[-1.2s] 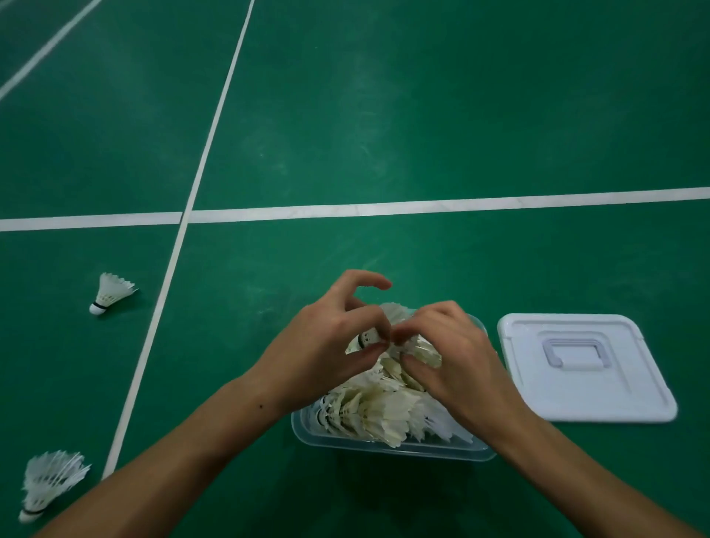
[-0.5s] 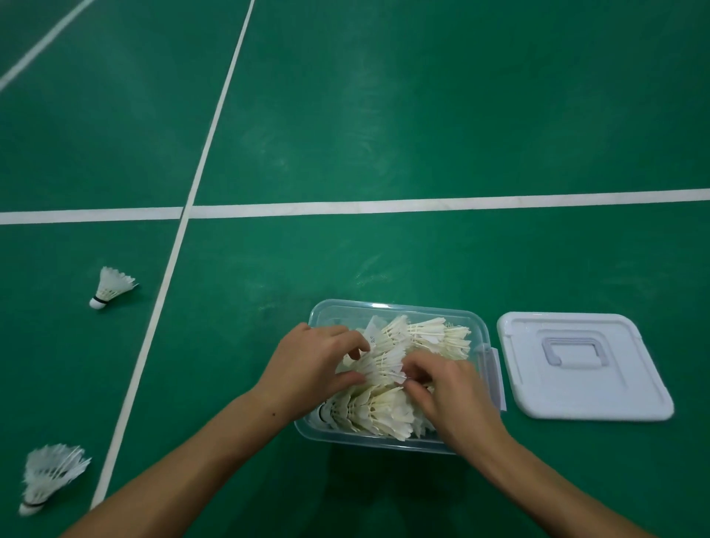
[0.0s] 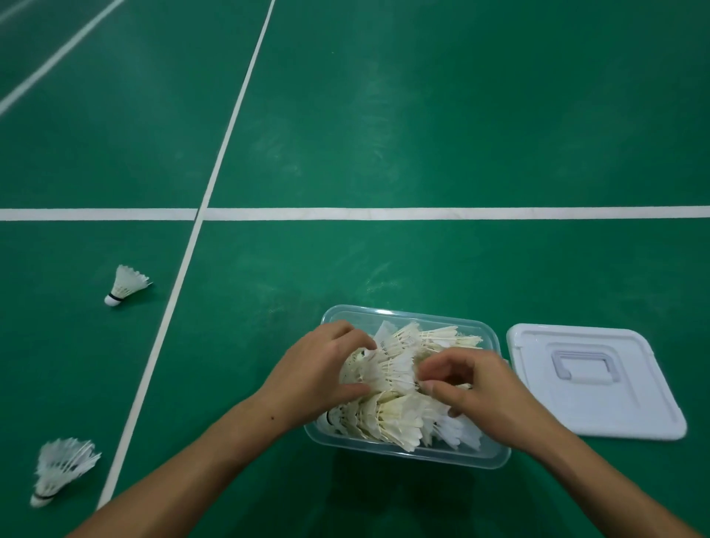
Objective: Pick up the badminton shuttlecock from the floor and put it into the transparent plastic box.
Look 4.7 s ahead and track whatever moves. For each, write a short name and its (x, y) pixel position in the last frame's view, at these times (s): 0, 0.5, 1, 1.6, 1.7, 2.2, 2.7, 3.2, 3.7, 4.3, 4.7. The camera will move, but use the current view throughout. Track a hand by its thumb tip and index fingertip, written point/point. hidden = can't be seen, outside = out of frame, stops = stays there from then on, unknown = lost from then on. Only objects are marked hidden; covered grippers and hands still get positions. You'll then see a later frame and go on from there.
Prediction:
white feather shuttlecock: (126, 285) (126, 285) (126, 285) (123, 286) (127, 288) (341, 280) (456, 376) (403, 369) (408, 371) (415, 373) (415, 373)
frayed white feather shuttlecock: (61, 468) (61, 468) (61, 468) (81, 372) (81, 366) (254, 353) (356, 381) (360, 379) (416, 355) (474, 362) (452, 378)
left hand: (378, 386)/(377, 344) (189, 360)/(173, 319) (84, 472)/(87, 407) (102, 370)/(78, 332) (103, 365)/(80, 326) (280, 371)/(283, 313) (378, 405)/(386, 361) (386, 404)/(391, 355) (423, 383)/(458, 275) (431, 412)/(434, 307) (420, 435)/(422, 351)
right hand: (427, 386)/(421, 374) (229, 355)/(238, 317) (102, 334)/(117, 315) (128, 285)/(129, 259) (130, 284)/(130, 258) (347, 288)/(348, 253) (460, 383)/(468, 349) (408, 383)/(418, 344) (430, 362)/(436, 339) (504, 372)/(504, 357) (473, 386)/(474, 376)

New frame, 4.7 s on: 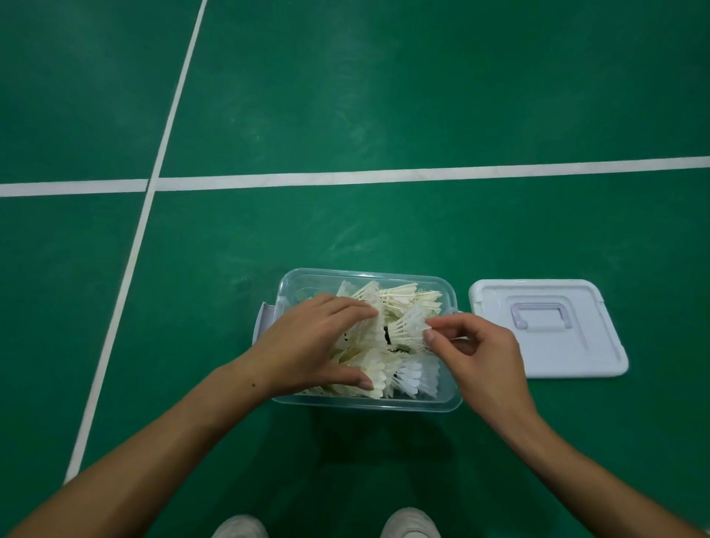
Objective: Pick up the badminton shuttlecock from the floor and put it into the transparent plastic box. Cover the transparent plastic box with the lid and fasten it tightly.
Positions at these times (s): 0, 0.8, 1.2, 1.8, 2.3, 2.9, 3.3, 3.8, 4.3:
frayed white feather shuttlecock: (407, 331) (387, 333) hidden hidden hidden hidden hidden hidden hidden
white plastic lid with handle: (547, 327) (547, 327) (547, 327) (544, 325) (580, 316) (418, 274) (363, 335) stops
left hand: (376, 385)/(379, 307) (384, 387)/(386, 317) (460, 359)/(445, 279) (561, 344)/(486, 308) (586, 339)/(525, 294) (353, 298)/(347, 251) (278, 358)/(263, 317) (287, 351)/(270, 313) (284, 335)/(272, 314)
right hand: (427, 337)/(428, 327) (403, 344)/(402, 355) (482, 325)/(479, 315) (592, 331)/(610, 318) (641, 326)/(660, 312) (519, 299)/(517, 261) (459, 361)/(463, 318) (457, 350)/(465, 323) (445, 345)/(463, 327)

